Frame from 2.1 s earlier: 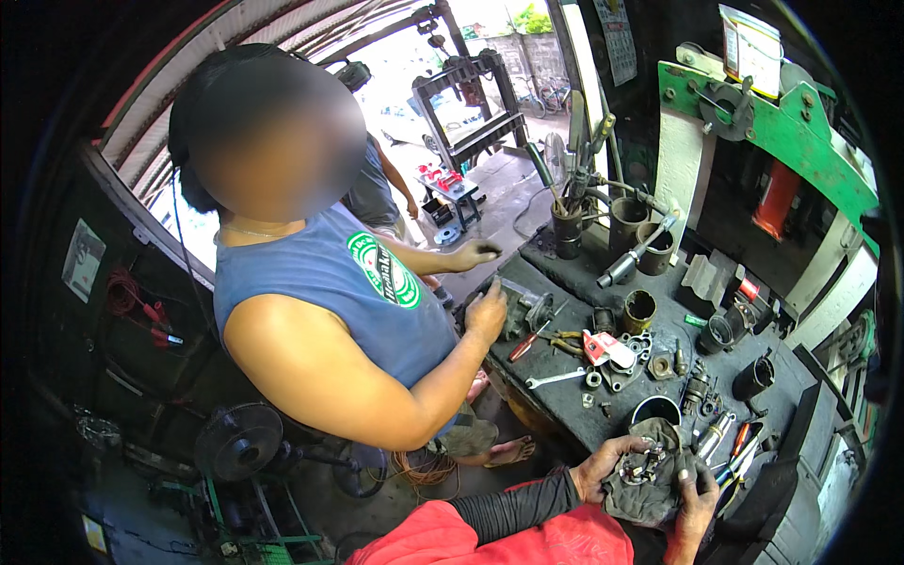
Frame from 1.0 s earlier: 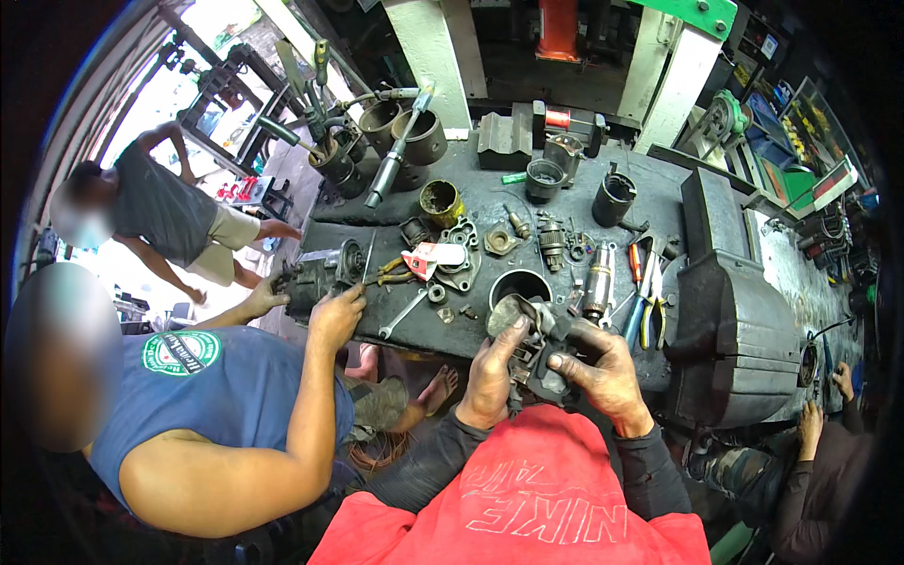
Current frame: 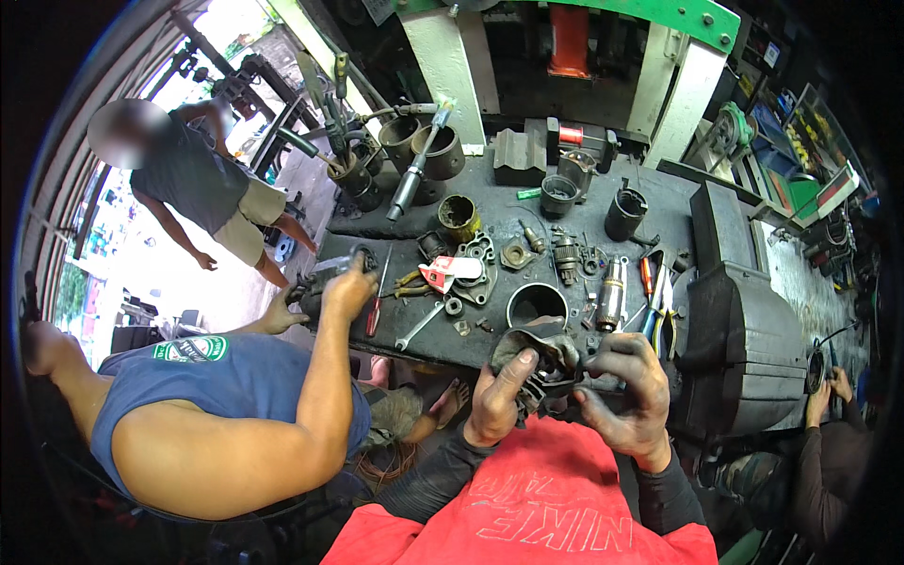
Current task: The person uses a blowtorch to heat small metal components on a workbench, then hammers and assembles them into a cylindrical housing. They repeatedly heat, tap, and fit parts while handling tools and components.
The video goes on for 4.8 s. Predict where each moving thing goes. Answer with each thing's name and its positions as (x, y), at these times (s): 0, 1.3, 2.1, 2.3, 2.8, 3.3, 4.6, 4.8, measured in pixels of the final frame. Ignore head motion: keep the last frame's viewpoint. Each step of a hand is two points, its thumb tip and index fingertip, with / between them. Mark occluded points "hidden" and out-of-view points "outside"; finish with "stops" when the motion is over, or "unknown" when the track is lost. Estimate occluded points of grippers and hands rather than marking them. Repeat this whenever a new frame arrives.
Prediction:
dark grey rag: (545, 353) (574, 414) (589, 417) (590, 410) (586, 358) (595, 368) (560, 419) (540, 438)
round metal brush holder: (537, 388) (543, 388) (557, 381) (554, 376) (581, 386) (597, 398) (725, 357) (722, 370)
left hand: (525, 352)/(548, 325) (501, 337)/(553, 329) (523, 330)/(564, 329) (528, 332)/(563, 328) (536, 330)/(588, 328) (561, 349)/(597, 350) (560, 377)/(555, 363) (619, 350)/(611, 332)
right hand: (576, 394)/(587, 364) (600, 374)/(607, 358) (648, 379)/(643, 369) (650, 387)/(647, 377) (584, 419)/(598, 389) (586, 423)/(598, 397) (705, 398)/(719, 326) (717, 417)/(712, 337)

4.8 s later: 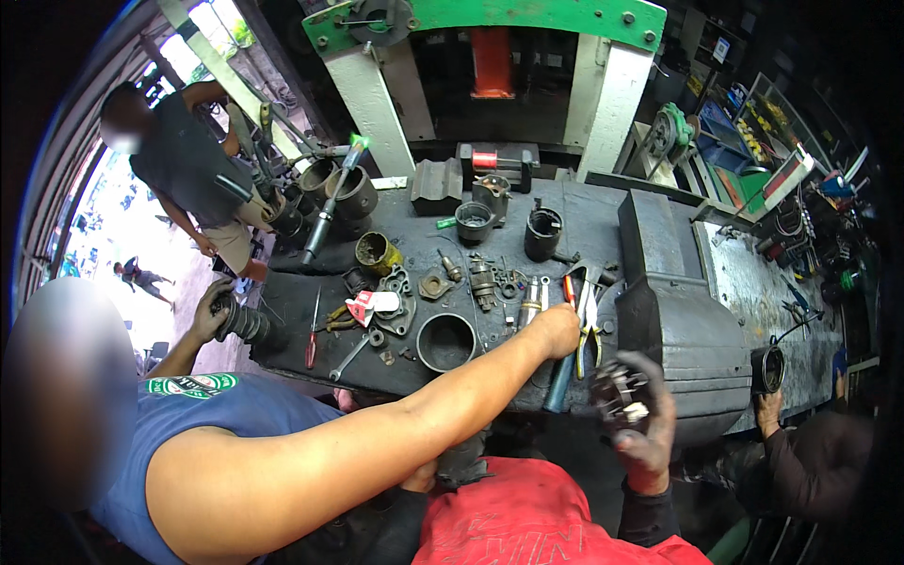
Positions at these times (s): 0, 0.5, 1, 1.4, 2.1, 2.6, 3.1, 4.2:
dark grey rag: (463, 460) (458, 473) (446, 457) (436, 445) (421, 386) (420, 374) (430, 378) (426, 361)
round metal brush holder: (621, 395) (522, 421) (497, 371) stops
cylindrical motor housing with brush leads: (542, 234) (542, 234) (542, 234) (542, 234) (528, 243) (450, 357) (458, 349) (451, 348)
left hand: (537, 372)/(531, 354) (564, 341)/(557, 340) (420, 416)/(443, 407) (393, 427)/(416, 416) (393, 346)/(407, 340) (438, 318)/(430, 318) (452, 314)/(431, 313) (437, 316)/(420, 309)
right hand: (616, 445)/(620, 358) (515, 433)/(523, 394) (503, 380)/(493, 352) (535, 271)/(571, 242) (516, 262)/(572, 222) (447, 399)/(476, 342) (458, 391)/(487, 351) (480, 392)/(480, 387)

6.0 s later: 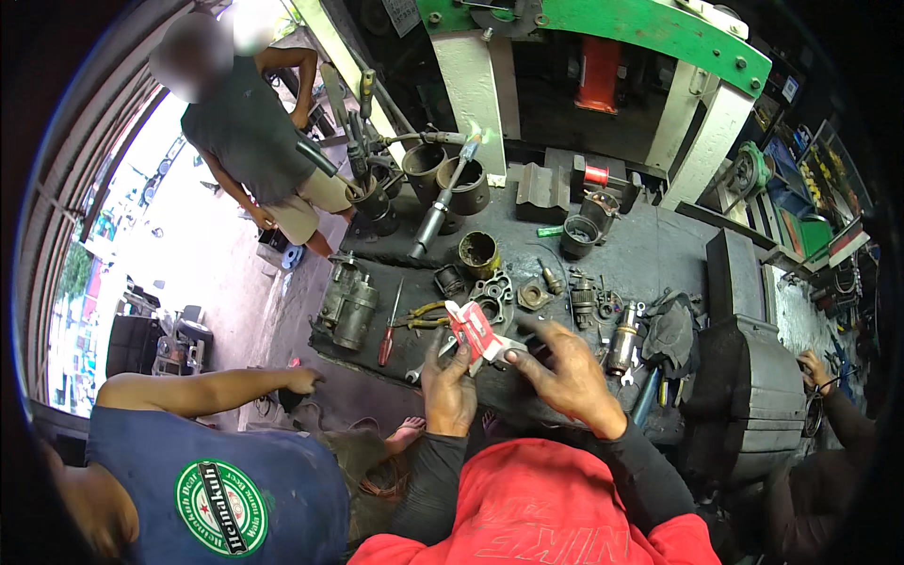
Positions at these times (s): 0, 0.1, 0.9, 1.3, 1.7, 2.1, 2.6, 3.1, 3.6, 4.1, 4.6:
cylindrical motor housing with brush leads: hidden hidden (561, 357) (553, 367) (548, 362) (550, 343) (543, 348) (543, 348) (546, 350) (543, 346) (539, 348)
red and white cardboard box: (477, 333) (482, 335) (535, 277) (548, 298) stops
small white cardboard scrap: hidden hidden (635, 364) (592, 405) (559, 404) (568, 417) (538, 452) (553, 451) (571, 399) (573, 408) (566, 402)
left hand: (462, 349)/(445, 327) (471, 351)/(454, 327) (537, 265)/(512, 249) (521, 385)/(571, 342) (524, 382)/(587, 353) (545, 413)/(573, 397) (534, 447)/(534, 441) (498, 391)/(498, 387) (534, 399)/(561, 363) (549, 410)/(573, 399) (543, 407)/(559, 400)
right hand: (515, 354)/(522, 325) (514, 359)/(520, 338) (634, 369)/(634, 357) (594, 406)/(596, 402) (562, 405)/(564, 402) (566, 417)/(568, 416) (540, 456)/(548, 445) (556, 452)/(564, 449) (573, 405)/(575, 404) stops

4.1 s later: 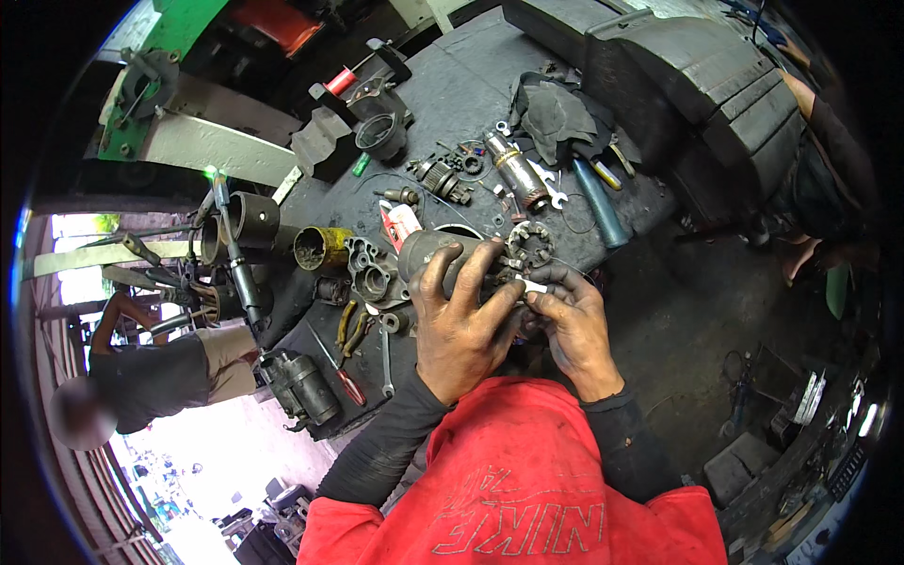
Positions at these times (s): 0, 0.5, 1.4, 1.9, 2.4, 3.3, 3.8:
cylindrical motor housing with brush leads: (445, 264) (446, 270) (469, 280) (457, 269) (454, 269) (454, 273) (468, 281)
small white cardboard scrap: (533, 288) (520, 289) (525, 290) (526, 293) (530, 295) (514, 279) (528, 300)
left hand: (508, 317)/(513, 286) (501, 318)/(505, 299) (493, 316)/(492, 239) (507, 327)/(512, 303) (512, 328)/(510, 289) (499, 322)/(489, 296) (486, 318)/(486, 238)
right hand: (532, 293)/(533, 276) (525, 291)/(526, 280) (532, 292)/(535, 280) (533, 296)/(535, 284) (535, 298)/(535, 284) (519, 285)/(516, 271) (533, 304)/(538, 294)

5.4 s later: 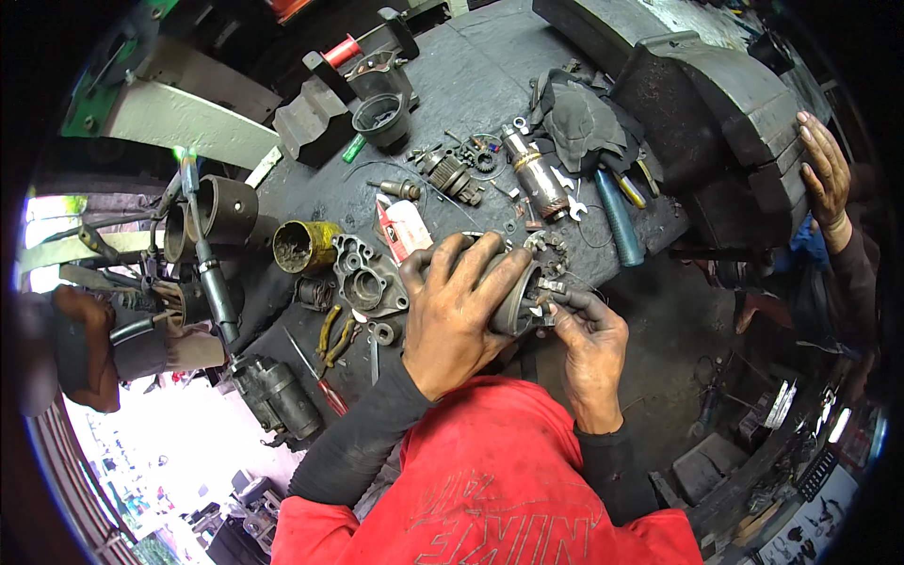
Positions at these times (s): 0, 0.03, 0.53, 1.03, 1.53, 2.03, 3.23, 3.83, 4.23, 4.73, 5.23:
cylindrical motor housing with brush leads: (497, 290) (498, 288) (493, 289) (494, 288) (482, 280) (483, 277) (482, 277) (480, 279) stops
small white cardboard scrap: (540, 309) (540, 309) (548, 305) (536, 301) (517, 298) (510, 296) (515, 295) (521, 293) (518, 290) hidden hidden
left hand: (519, 333)/(526, 252) (518, 334)/(526, 253) (507, 329)/(521, 252) (514, 322)/(515, 249) (494, 320)/(505, 244) (495, 325)/(515, 245) (486, 319)/(510, 243) (471, 312)/(503, 244) (456, 319)/(452, 229) (479, 326)/(409, 261) (512, 419)/(435, 417)
right hand: (549, 306)/(550, 292) (548, 307)/(549, 293) (548, 302)/(543, 280) (552, 299)/(541, 284) (541, 293)/(530, 283) (536, 275)/(528, 265) (532, 285)/(523, 289) (531, 295)/(519, 293) (549, 291)/(536, 288) (503, 184)/(491, 173) (346, 229)/(323, 222)

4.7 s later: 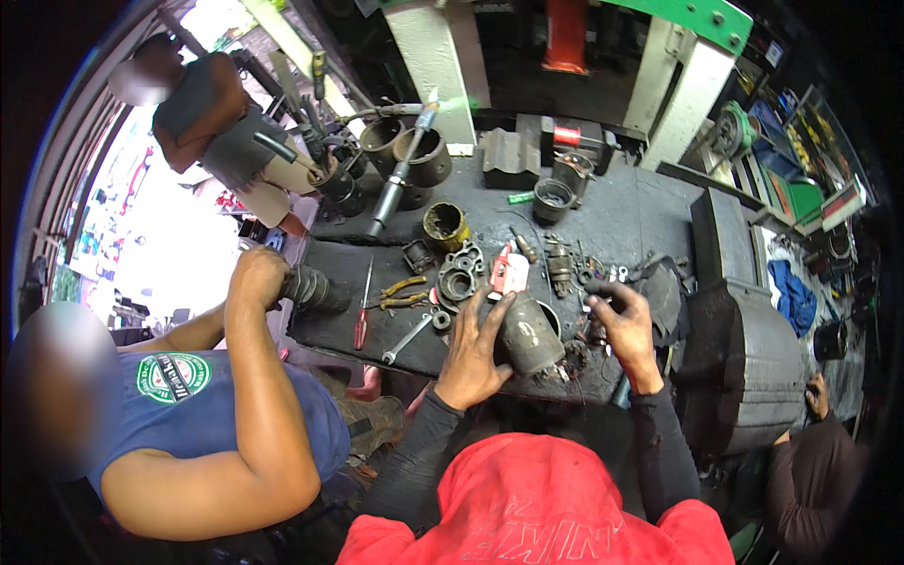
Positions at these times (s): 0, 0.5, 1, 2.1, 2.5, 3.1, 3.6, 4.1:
left hand: (505, 366)/(509, 296) (463, 445)/(419, 400) (497, 395)/(469, 335) (492, 340)/(545, 310) (493, 340)/(541, 308) (480, 345)/(487, 284) (493, 314)/(482, 292) (498, 310)/(487, 293)
right hand: (586, 300)/(585, 289) (476, 243)/(466, 225) (471, 241)/(462, 235) (560, 400)/(549, 361) (571, 391)/(554, 367) (643, 436)/(646, 419) (634, 435)/(640, 417) (636, 402)/(642, 375)

